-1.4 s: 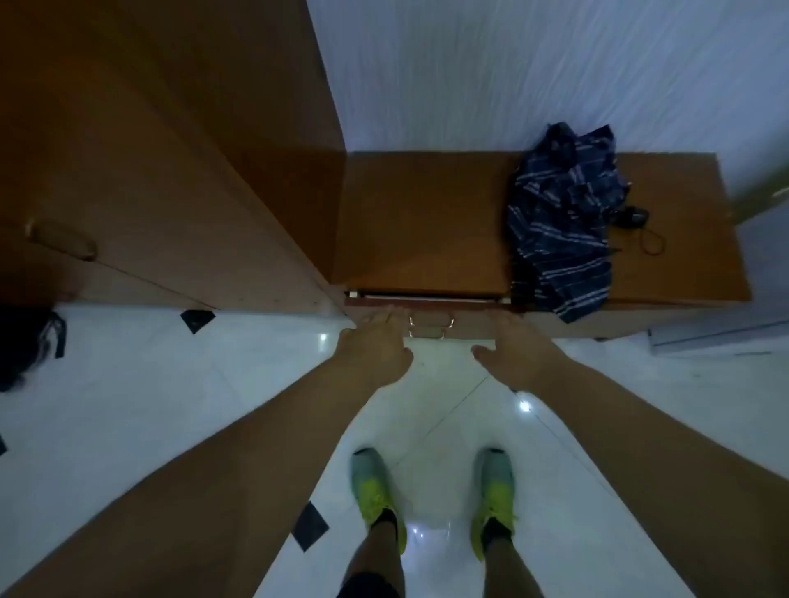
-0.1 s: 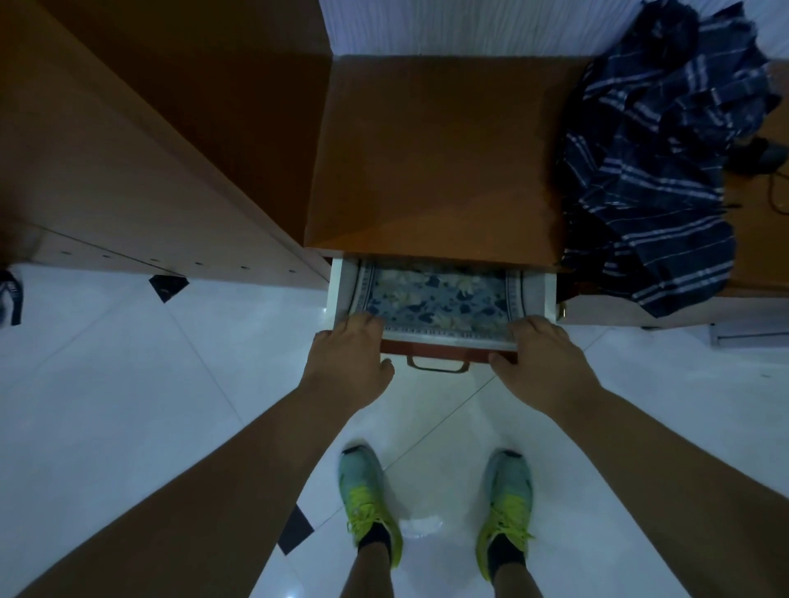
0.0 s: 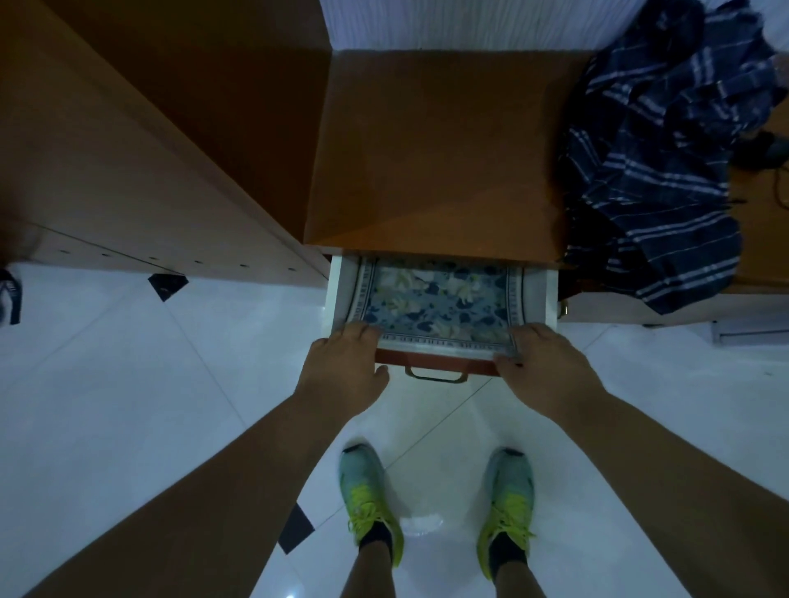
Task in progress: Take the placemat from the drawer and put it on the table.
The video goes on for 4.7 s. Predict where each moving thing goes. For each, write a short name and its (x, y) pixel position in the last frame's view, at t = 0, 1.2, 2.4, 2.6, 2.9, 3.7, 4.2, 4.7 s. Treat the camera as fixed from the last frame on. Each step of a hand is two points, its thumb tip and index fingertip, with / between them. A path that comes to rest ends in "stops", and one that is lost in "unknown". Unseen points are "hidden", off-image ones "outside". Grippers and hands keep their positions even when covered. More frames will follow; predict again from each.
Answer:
wooden drawer with metal handle: (438, 355) outside outside outside outside outside hidden hidden
blue floral placemat stack with lettered border: (438, 300) (440, 302) (466, 376) (603, 437) hidden hidden hidden hidden
left hand: (385, 364)/(377, 331) (385, 316)/(394, 313) (355, 369)/(367, 335) (317, 461)/(369, 363) unknown
right hand: (500, 355)/(509, 331) (498, 340)/(498, 328) (583, 400)/(557, 371) outside/(760, 400) unknown

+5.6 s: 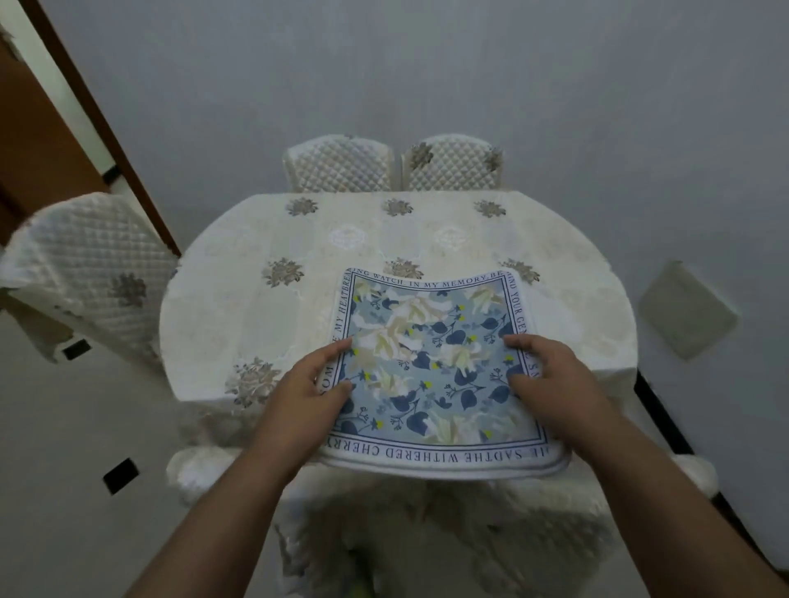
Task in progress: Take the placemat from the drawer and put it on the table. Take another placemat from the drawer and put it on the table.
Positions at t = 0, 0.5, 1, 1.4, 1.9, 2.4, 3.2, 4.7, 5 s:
blue floral placemat stack with lettered border: (432, 364) (420, 219) (414, 257) (413, 267) (412, 266) (414, 268) (417, 254) hidden hidden
left hand: (348, 380)/(352, 339) (363, 234)/(366, 195) (383, 292)/(365, 273) (388, 306)/(364, 289) (377, 306)/(371, 293) (376, 306)/(367, 294) (382, 293)/(371, 294) unknown
right hand: (511, 374)/(504, 338) (477, 229)/(472, 210) (462, 286)/(470, 273) (449, 312)/(455, 299) (441, 309)/(458, 296) (454, 310)/(454, 299) (457, 284)/(456, 271) unknown

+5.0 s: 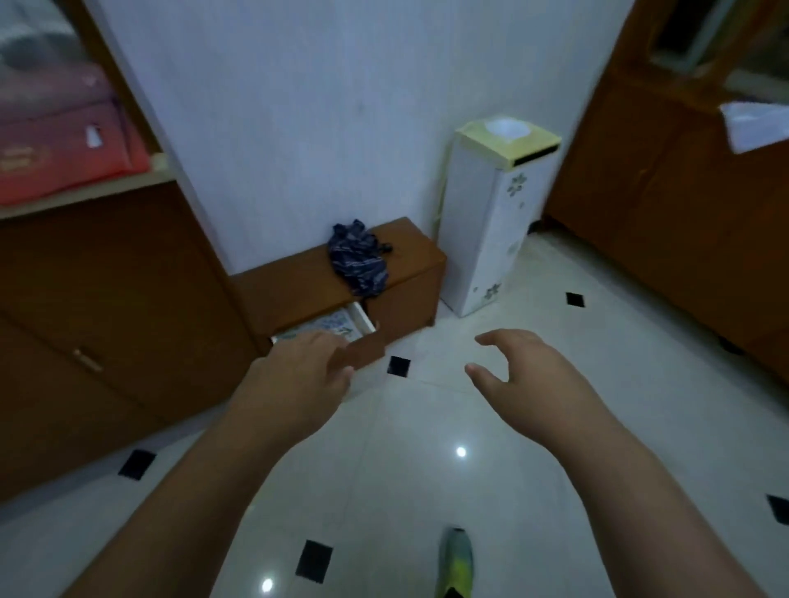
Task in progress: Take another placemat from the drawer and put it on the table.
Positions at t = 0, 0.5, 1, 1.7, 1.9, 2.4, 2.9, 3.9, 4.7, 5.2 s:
daisy and blue wildflower BEAUTIFUL placemat: (327, 327) (327, 327) (327, 327) (324, 342) (323, 342) (324, 342) (324, 338) (327, 210) (325, 106) (306, 102)
left hand: (353, 363)/(345, 335) (296, 291)/(284, 290) (303, 316)/(297, 313) (313, 362)/(304, 356) (308, 362)/(305, 362) (311, 363)/(310, 358) (300, 362)/(306, 346) (290, 232)/(297, 214) (285, 109)/(283, 78) (273, 107)/(252, 79)
right hand: (468, 362)/(477, 332) (357, 264)/(361, 261) (338, 298)/(342, 297) (345, 344)/(357, 342) (347, 342)/(354, 333) (345, 341)/(350, 343) (347, 338)/(345, 330) (366, 197)/(358, 185) (363, 95)/(359, 73) (341, 81)/(332, 60)

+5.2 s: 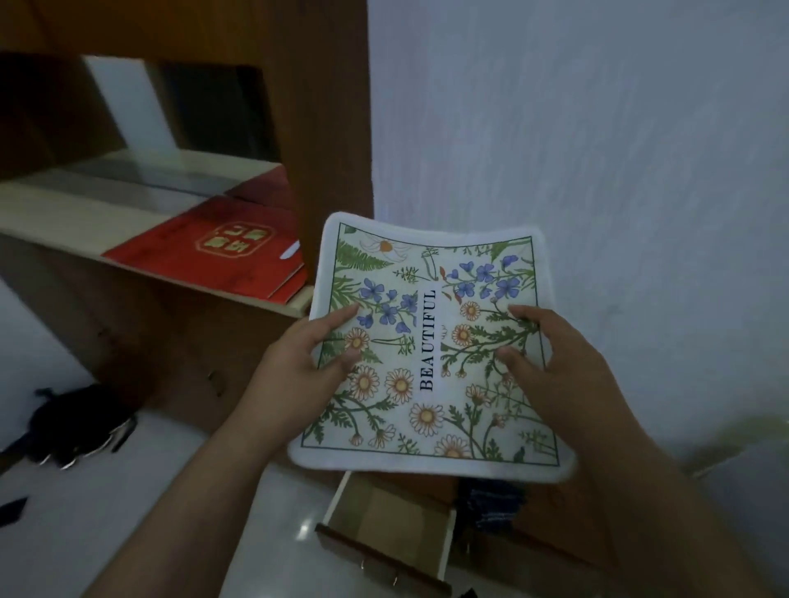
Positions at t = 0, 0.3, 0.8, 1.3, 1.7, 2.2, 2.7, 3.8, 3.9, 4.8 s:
daisy and blue wildflower BEAUTIFUL placemat: (429, 345) (236, 404) outside hidden hidden hidden hidden hidden hidden hidden
left hand: (357, 347)/(355, 302) (136, 452)/(106, 393) unknown
right hand: (502, 344)/(512, 306) (321, 370)/(316, 329) outside unknown

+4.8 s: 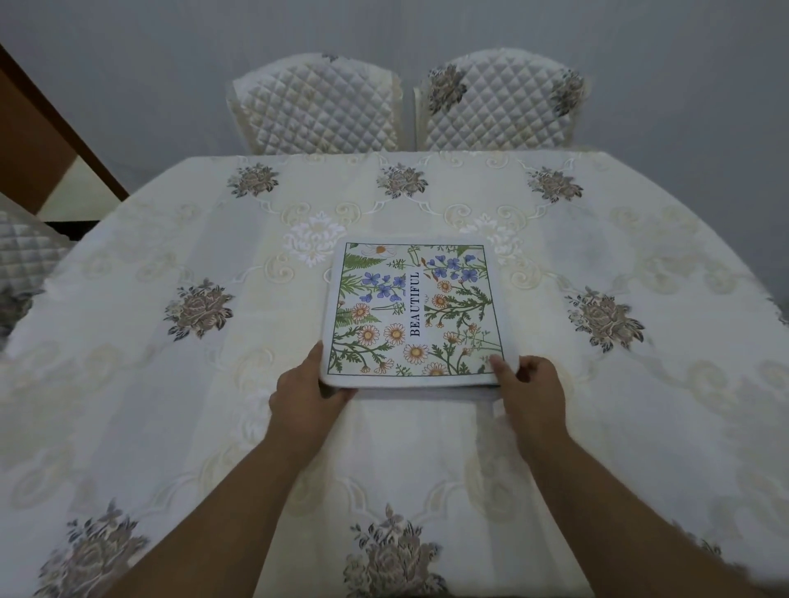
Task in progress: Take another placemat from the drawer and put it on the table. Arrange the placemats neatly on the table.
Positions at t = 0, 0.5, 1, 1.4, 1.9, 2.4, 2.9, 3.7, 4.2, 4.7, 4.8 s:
daisy and blue wildflower BEAUTIFUL placemat: (415, 309) (436, 394) (451, 453) outside hidden hidden hidden hidden hidden outside outside
left hand: (359, 386)/(338, 349) (349, 417)/(334, 387) (346, 474)/(370, 417) outside unknown
right hand: (492, 357)/(510, 368) (503, 448)/(495, 419) (572, 489)/(544, 404) outside unknown

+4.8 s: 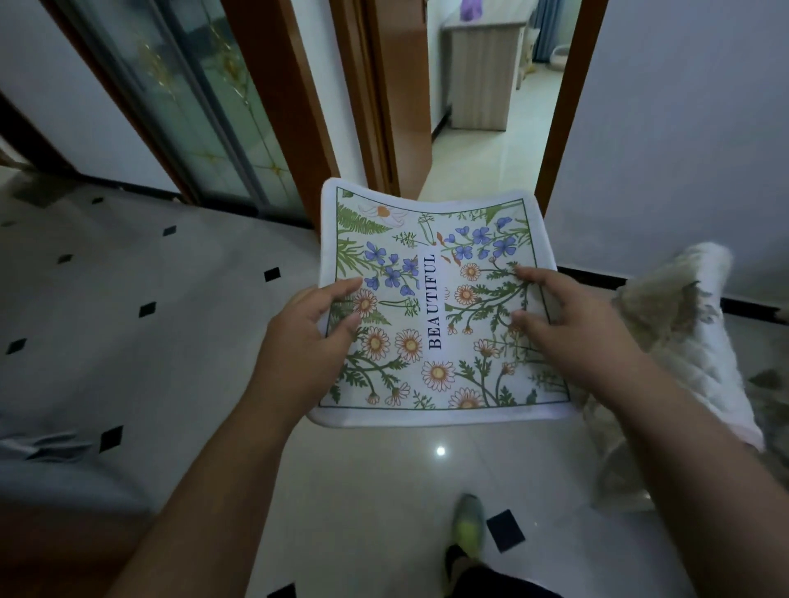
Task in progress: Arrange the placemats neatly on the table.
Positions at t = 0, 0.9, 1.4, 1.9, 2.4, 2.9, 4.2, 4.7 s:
daisy and blue wildflower BEAUTIFUL placemat: (435, 306) (554, 92) (668, 56) outside outside outside outside outside
left hand: (356, 311)/(360, 278) (506, 88)/(517, 67) (629, 41)/(648, 23) (768, 13)/outside outside outside outside outside
right hand: (513, 310)/(517, 264) (600, 105)/(618, 82) (709, 76)/(739, 56) outside outside outside outside outside

